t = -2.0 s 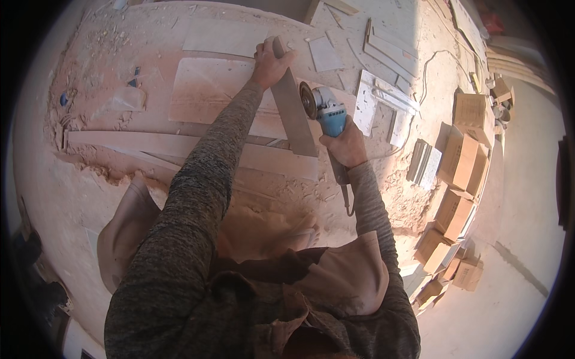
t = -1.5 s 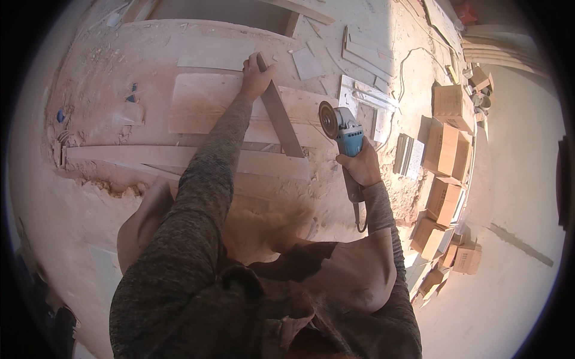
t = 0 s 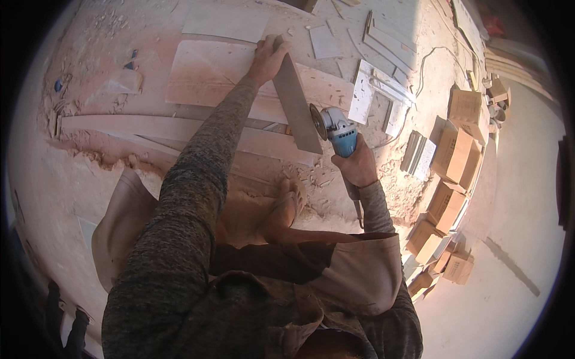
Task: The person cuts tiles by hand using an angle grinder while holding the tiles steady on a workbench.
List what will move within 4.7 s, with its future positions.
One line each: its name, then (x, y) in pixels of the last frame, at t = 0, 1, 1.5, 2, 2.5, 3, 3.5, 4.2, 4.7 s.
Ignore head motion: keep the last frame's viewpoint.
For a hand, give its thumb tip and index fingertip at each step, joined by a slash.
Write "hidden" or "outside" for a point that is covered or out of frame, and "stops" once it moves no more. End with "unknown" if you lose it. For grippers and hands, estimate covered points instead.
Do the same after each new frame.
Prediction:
blue corded angle grinder: (342, 141) (340, 131) (339, 128) (338, 126) (338, 124) (337, 121) (337, 119) stops
right hand: (337, 157)/(351, 142) (335, 149)/(349, 129) (332, 145)/(349, 128) (332, 143)/(347, 128) (331, 141)/(347, 126) (331, 138)/(346, 121) (330, 137)/(345, 118) stops

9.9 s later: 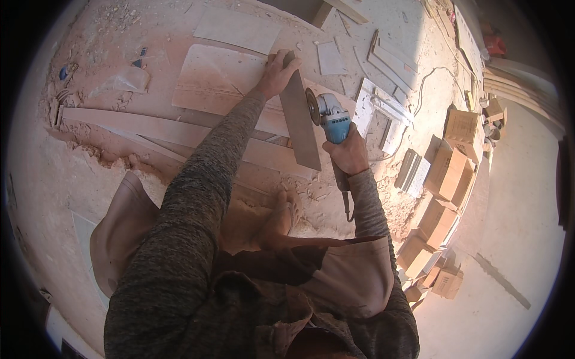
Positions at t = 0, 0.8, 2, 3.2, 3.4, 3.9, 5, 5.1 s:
blue corded angle grinder: (336, 127) (335, 122) (364, 137) (350, 127) (346, 126) (343, 131) (340, 126) (340, 126)
grey-beige rectangular tile strip: (298, 118) (299, 118) (298, 117) (298, 103) stops
left hand: (300, 63)/(290, 51) (300, 62)/(290, 52) (308, 84)/(282, 50) (324, 149)/(286, 131) stops
right hand: (326, 144)/(345, 131) (326, 139)/(343, 124) (351, 148)/(362, 140) (340, 144)/(354, 132) (338, 145)/(352, 133) (334, 148)/(350, 136) (332, 144)/(347, 133) (332, 143)/(347, 132)

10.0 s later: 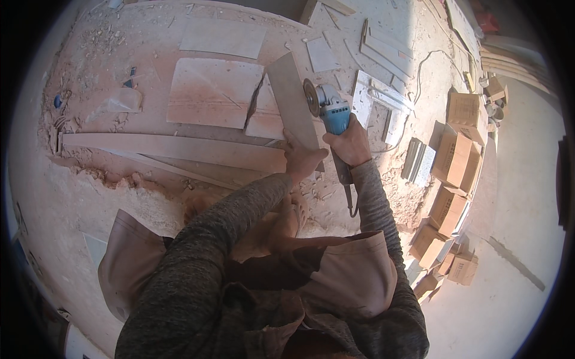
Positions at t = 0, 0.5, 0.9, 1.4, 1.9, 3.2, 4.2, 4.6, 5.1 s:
blue corded angle grinder: (335, 118) (334, 115) (333, 113) (333, 111) (333, 107) (332, 104) (330, 102) (329, 98) (336, 114)
right hand: (328, 135)/(345, 123) (327, 134)/(344, 121) (326, 131)/(343, 118) (326, 129)/(342, 116) (325, 127)/(341, 114) (324, 124)/(338, 110) (322, 121)/(336, 108) (320, 117)/(335, 104) (328, 132)/(344, 118)

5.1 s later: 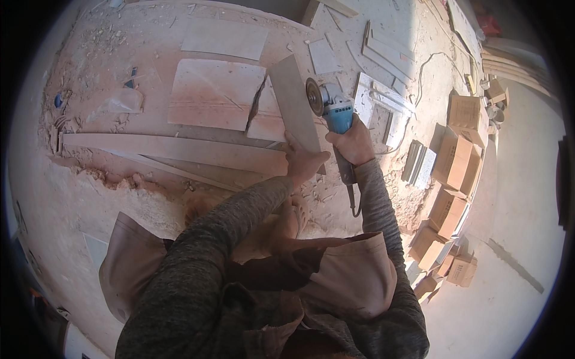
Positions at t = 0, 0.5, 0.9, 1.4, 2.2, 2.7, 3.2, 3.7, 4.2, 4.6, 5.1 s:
blue corded angle grinder: (338, 117) (335, 113) (335, 108) (334, 105) (333, 103) (332, 101) (333, 98) (347, 106) (340, 113) (338, 115) (335, 114)
left hand: (325, 155)/(283, 135) (326, 155)/(284, 134) (326, 155)/(283, 134) (326, 155)/(284, 134) (326, 155)/(284, 134) (326, 155)/(284, 134) (326, 155)/(284, 133) (315, 135)/(284, 114) stops
right hand: (330, 135)/(346, 121) (328, 130)/(344, 118) (327, 127)/(343, 114) (326, 125)/(342, 111) (325, 123)/(340, 110) (323, 121)/(339, 107) (324, 118)/(337, 105) (337, 124)/(352, 110) (332, 131)/(346, 118) (329, 134)/(344, 121) (327, 133)/(343, 119)

